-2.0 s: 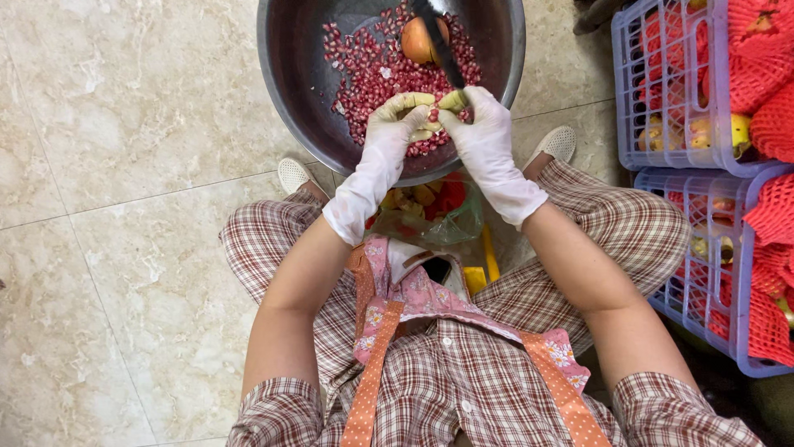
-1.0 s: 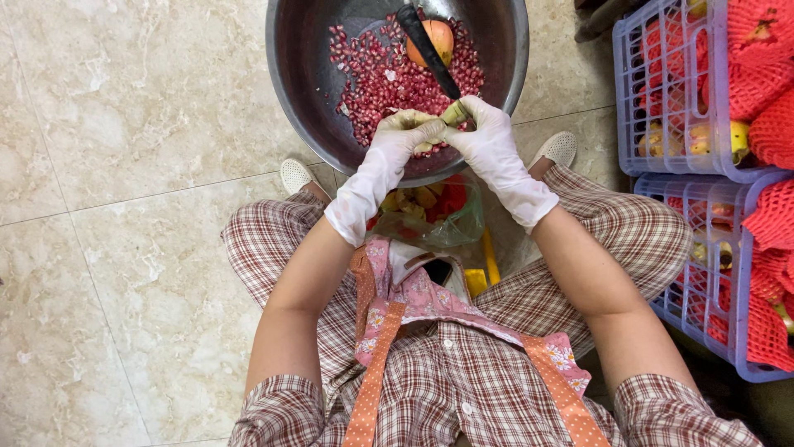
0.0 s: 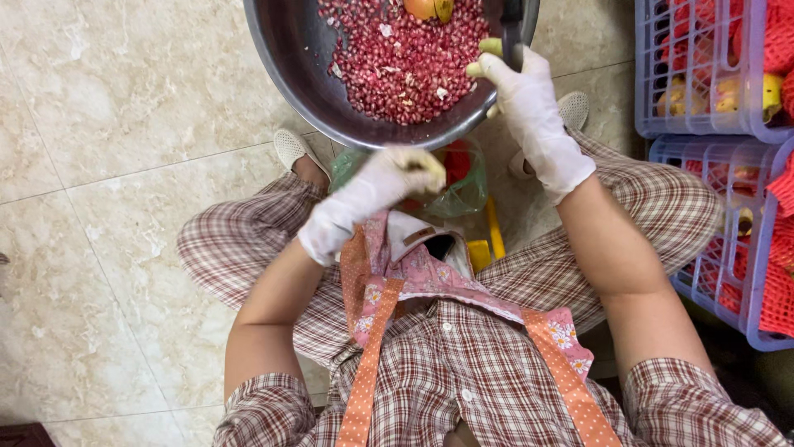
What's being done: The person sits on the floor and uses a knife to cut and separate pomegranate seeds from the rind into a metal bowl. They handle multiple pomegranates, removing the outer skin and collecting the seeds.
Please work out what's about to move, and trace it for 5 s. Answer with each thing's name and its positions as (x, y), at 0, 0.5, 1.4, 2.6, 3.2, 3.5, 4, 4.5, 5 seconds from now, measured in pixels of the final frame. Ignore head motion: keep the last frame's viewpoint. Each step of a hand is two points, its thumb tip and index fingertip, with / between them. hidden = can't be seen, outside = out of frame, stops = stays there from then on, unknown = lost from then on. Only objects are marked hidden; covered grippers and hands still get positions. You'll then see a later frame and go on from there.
black-handled knife: (512, 35) (554, 15) (548, 10) (531, 29) (540, 26) (542, 43) (536, 36) (530, 28) (540, 8)
orange-skinned pomegranate section: (428, 7) (428, 7) (428, 7) (428, 7) (428, 7) (428, 7) (428, 11) (428, 14) (432, 30)
left hand: (430, 185)/(434, 183) (426, 157)/(429, 152) (377, 20)/(381, 15) (433, 195)/(437, 189) (436, 91)/(433, 95) (430, 81)/(430, 83) (410, 198)/(405, 188) (424, 4)/outside (437, 4)/(428, 4)
right hand: (486, 61)/(484, 46) (532, 40)/(510, 32) (525, 40)/(505, 33) (516, 44)/(497, 36) (521, 45)/(504, 37) (526, 47)/(506, 41) (514, 62)/(498, 72) (519, 83)/(520, 62) (527, 48)/(515, 38)

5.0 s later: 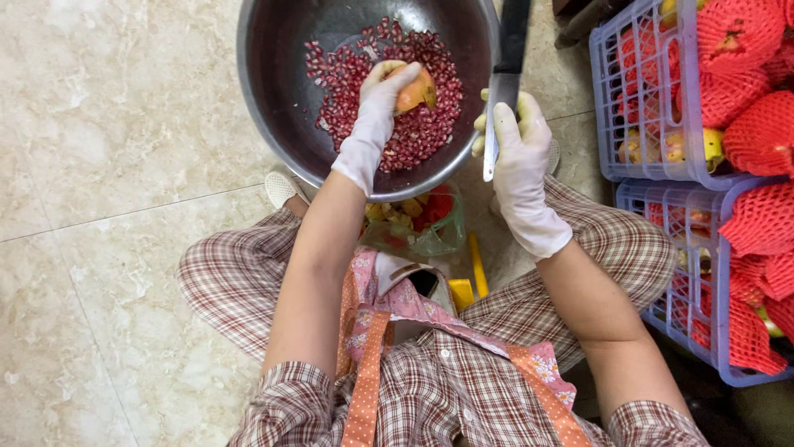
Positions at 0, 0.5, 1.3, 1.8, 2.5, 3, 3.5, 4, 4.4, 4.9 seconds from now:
black-handled knife: (506, 75) (413, 117) (418, 126) (420, 113) (402, 132) (448, 102) (422, 106) (413, 120) (447, 97) (425, 123)
orange-skinned pomegranate section: (413, 88) (387, 93) (390, 100) (401, 102) (392, 93) (384, 94) (382, 94) (379, 92) (385, 84) (390, 105)
left hand: (417, 64)/(409, 63) (371, 70)/(387, 70) (364, 88)/(386, 78) (371, 90)/(396, 79) (375, 82)/(392, 74) (368, 86)/(380, 79) (368, 90)/(379, 79) (368, 87)/(382, 77) (367, 84)/(377, 77) (394, 78)/(396, 80)
right hand: (497, 108)/(487, 98) (425, 138)/(423, 140) (414, 152)/(413, 157) (427, 145)/(424, 144) (421, 154)/(417, 152) (432, 152)/(429, 154) (429, 152)/(423, 155) (427, 152)/(422, 159) (433, 147)/(424, 153) (440, 142)/(431, 152)

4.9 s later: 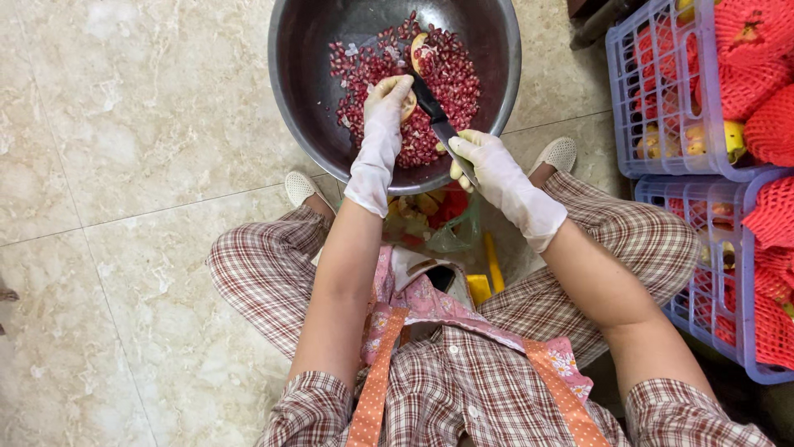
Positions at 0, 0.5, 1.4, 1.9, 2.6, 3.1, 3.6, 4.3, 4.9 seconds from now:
black-handled knife: (439, 122) (484, 85) (463, 83) (425, 107) (454, 77) (467, 76) (464, 80) (474, 79) (435, 151)
orange-skinned pomegranate section: (404, 104) (388, 102) (441, 111) (420, 121) (440, 99) (450, 109) (445, 119) (447, 128) hidden
left hand: (408, 78)/(410, 80) (368, 85)/(396, 77) (431, 101)/(435, 84) (408, 100)/(430, 92) (432, 98)/(430, 81) (443, 106)/(438, 96) (421, 105)/(424, 104) (444, 135)/(449, 121) (421, 85)/(437, 46)
right hand: (454, 141)/(444, 151) (458, 140)/(448, 144) (449, 122)/(462, 107) (436, 140)/(438, 130) (444, 118)/(454, 99) (456, 115)/(460, 110) (458, 117)/(459, 113) (463, 125)/(468, 116) (453, 185)/(443, 174)

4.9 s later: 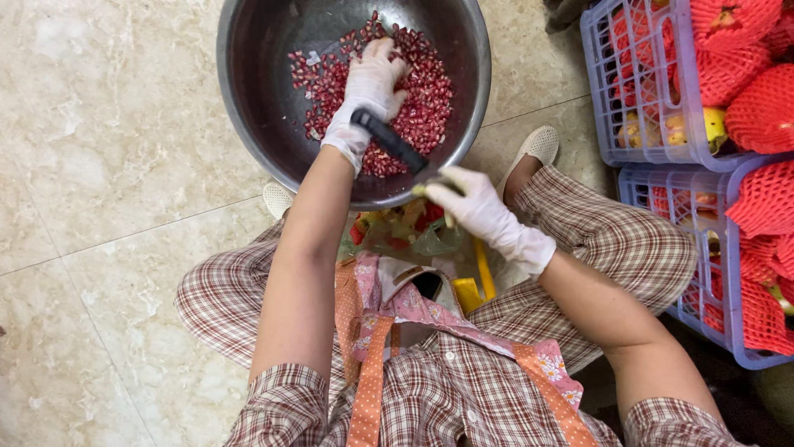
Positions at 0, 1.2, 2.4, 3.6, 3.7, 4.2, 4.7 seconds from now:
black-handled knife: (409, 158) (401, 144) (395, 142) (405, 125) (417, 114) (436, 104) (391, 138)
pomegranate wedge: (390, 55) (383, 108) (368, 105) (373, 102) (383, 101) (378, 100) (356, 115)
left hand: (395, 89)/(407, 48) (369, 85)/(381, 81) (357, 94)/(369, 85) (373, 86)/(368, 65) (377, 83)/(374, 69) (363, 91)/(364, 74) (342, 105)/(356, 102)
right hand: (429, 191)/(420, 180) (412, 165)/(413, 169) (411, 172)/(408, 169) (428, 148)/(420, 147) (435, 143)/(427, 142) (445, 129)/(442, 129) (408, 167)/(408, 160)

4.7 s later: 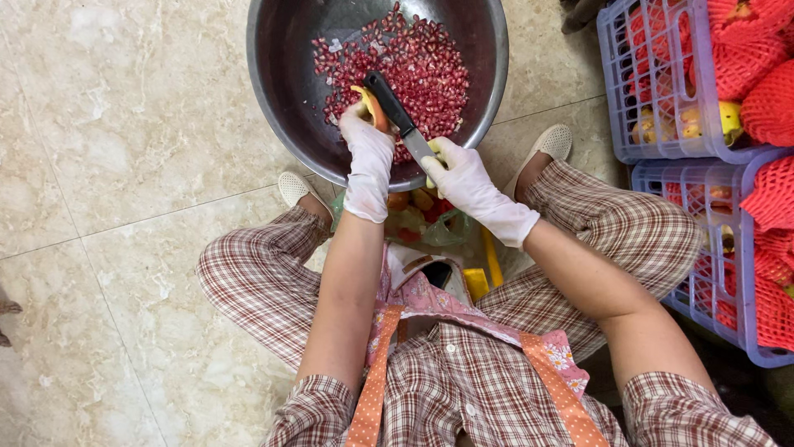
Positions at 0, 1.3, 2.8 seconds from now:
black-handled knife: (407, 130) (461, 101) (410, 123)
pomegranate wedge: (371, 108) (395, 86) (359, 187)
left hand: (358, 98)/(372, 95) (383, 78)/(381, 70) (352, 179)/(353, 179)
right hand: (423, 160)/(423, 154) (471, 124)/(479, 122) (460, 129)/(464, 125)

